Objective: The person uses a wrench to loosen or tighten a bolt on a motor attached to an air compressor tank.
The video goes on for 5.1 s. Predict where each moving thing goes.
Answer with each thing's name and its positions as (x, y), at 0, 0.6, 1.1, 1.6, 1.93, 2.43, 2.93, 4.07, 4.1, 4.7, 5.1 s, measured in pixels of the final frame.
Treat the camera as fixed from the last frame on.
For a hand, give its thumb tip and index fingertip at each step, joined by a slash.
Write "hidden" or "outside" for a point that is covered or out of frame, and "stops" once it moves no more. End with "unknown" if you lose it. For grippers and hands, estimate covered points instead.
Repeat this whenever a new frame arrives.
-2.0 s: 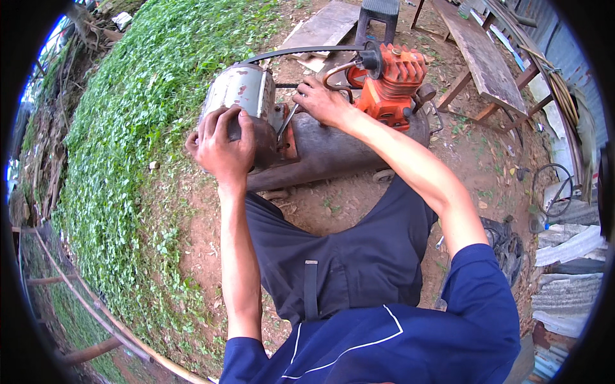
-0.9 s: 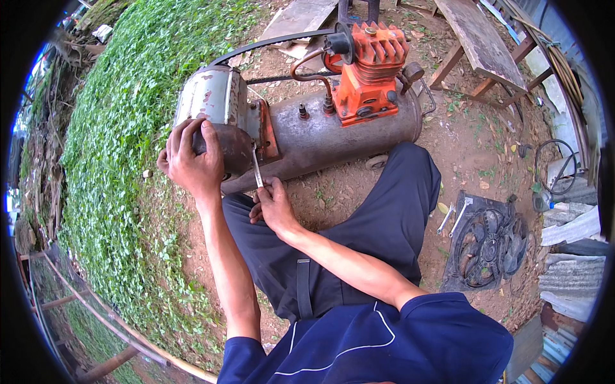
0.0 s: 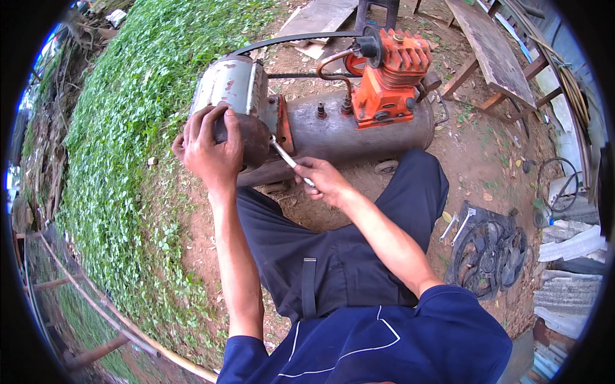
silver combination wrench: (290, 160) (295, 140) (301, 116) (299, 110) (298, 114) (287, 113) (282, 110) (292, 167) (291, 168) (271, 172) (276, 168)
right hand: (296, 167)/(293, 168) (304, 147)/(312, 144) (318, 111)/(306, 104) (318, 104)/(304, 98) (317, 105)/(299, 97) (304, 99)/(287, 95) (290, 104)/(285, 97) (293, 176)/(293, 172) (291, 177)/(290, 172) (267, 175)/(260, 176) (270, 169)/(265, 174)

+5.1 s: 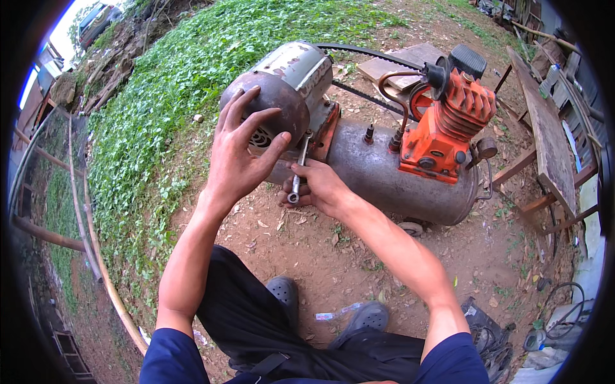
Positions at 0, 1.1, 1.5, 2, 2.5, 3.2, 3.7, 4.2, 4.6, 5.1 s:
silver combination wrench: (300, 166) (342, 138) (342, 126) (336, 114) (344, 127) (339, 138) (294, 171) (287, 161) (308, 166) (340, 145)
left hand: (282, 138)/(275, 113) (280, 142)/(275, 115) (281, 147)/(273, 120) (273, 145)/(273, 123) (275, 149)/(271, 124) (275, 147)/(273, 122) (276, 147)/(275, 121) (277, 148)/(276, 123) (275, 148)/(275, 123) (269, 156)/(265, 130)
right hand: (294, 163)/(287, 168) (364, 146)/(365, 139) (372, 122)/(364, 117) (357, 107)/(358, 98) (358, 129)/(371, 119) (350, 147)/(357, 152) (287, 178)/(283, 183) (276, 166)/(268, 169) (298, 172)/(294, 182) (351, 162)/(356, 150)

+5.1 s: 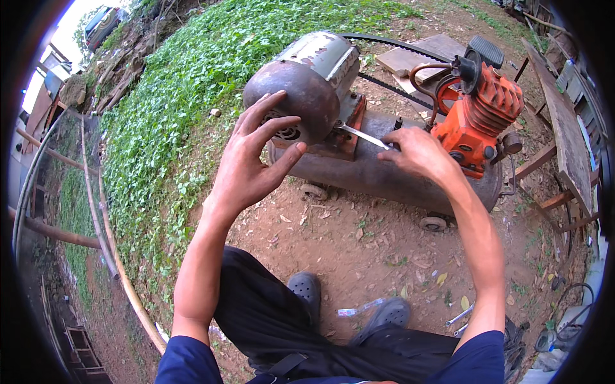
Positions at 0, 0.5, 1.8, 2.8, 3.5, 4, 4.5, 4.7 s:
silver combination wrench: (369, 138) (371, 117) (363, 125) (356, 151) (350, 221) (341, 216) (336, 222) (334, 215)
left hand: (300, 149)/(295, 122) (296, 149)/(297, 123) (316, 147)/(311, 120) (324, 157)/(317, 132) (333, 170)/(326, 149) (331, 198)/(324, 175) (329, 204)/(321, 183) (334, 214)/(327, 196)
right hand: (381, 156)/(384, 143) (391, 115)/(398, 107) (384, 128)/(387, 129) (351, 148)/(354, 157) (364, 208)/(365, 210) (346, 216)/(346, 217) (348, 225)/(349, 223) (339, 225)/(340, 218)

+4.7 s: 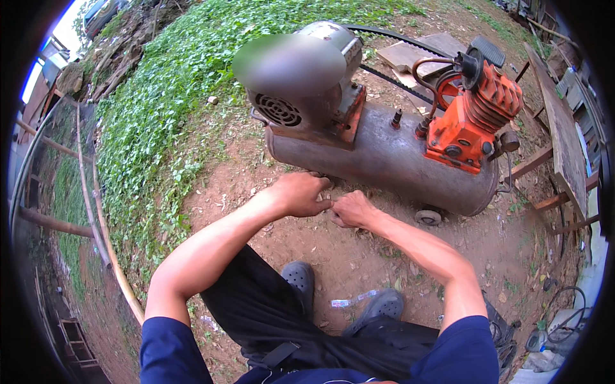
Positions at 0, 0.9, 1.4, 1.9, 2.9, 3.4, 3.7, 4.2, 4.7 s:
silver combination wrench: (330, 204) (357, 149) (353, 146) (339, 153) (377, 141) (351, 146) (346, 149) (341, 148) (356, 136)
left hand: (331, 202)/(324, 185) (368, 180)/(362, 182) (354, 177)/(343, 181) (310, 117)/(294, 86) (329, 100)/(291, 57) (331, 101)/(294, 59) (332, 105)/(296, 61) stops
right hand: (334, 215)/(336, 208) (360, 140)/(356, 131) (353, 149)/(337, 154) (338, 153)/(325, 161) (378, 145)/(367, 151) (351, 144)/(337, 149) (345, 146)/(334, 150) (338, 143)/(329, 148) (349, 150)/(358, 143)

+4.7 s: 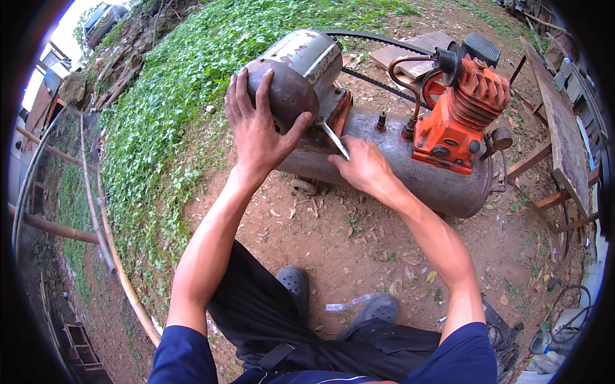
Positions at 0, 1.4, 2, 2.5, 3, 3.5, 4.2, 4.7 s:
silver combination wrench: (337, 142) (343, 145) (319, 155) (352, 126) (355, 106) (351, 100) (355, 123) (345, 140)
right hand: (332, 156)/(341, 148) (358, 159)/(354, 169) (315, 166)/(310, 172) (375, 121)/(375, 130) (379, 88)/(378, 92) (378, 75)/(371, 76) (381, 126)/(376, 126) (345, 159)/(339, 159)

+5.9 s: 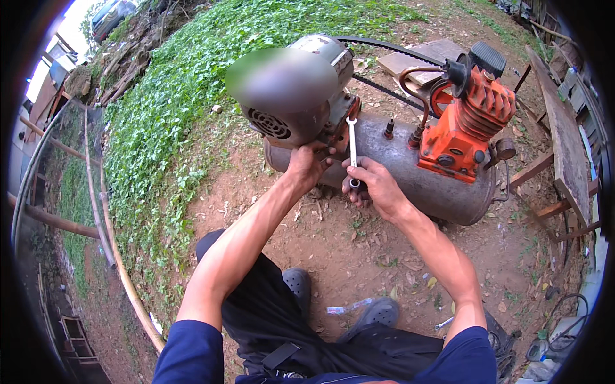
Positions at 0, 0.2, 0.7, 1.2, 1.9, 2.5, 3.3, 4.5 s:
silver combination wrench: (353, 152) (352, 151) (352, 152) (337, 161) (340, 155) (360, 125) (358, 108) (332, 168)
right hand: (351, 167)/(345, 168) (350, 167)/(344, 168) (352, 166)/(346, 169) (340, 174)/(332, 181) (342, 167)/(334, 172) (388, 129)/(388, 121) (379, 91)/(374, 81) (331, 181)/(331, 188)

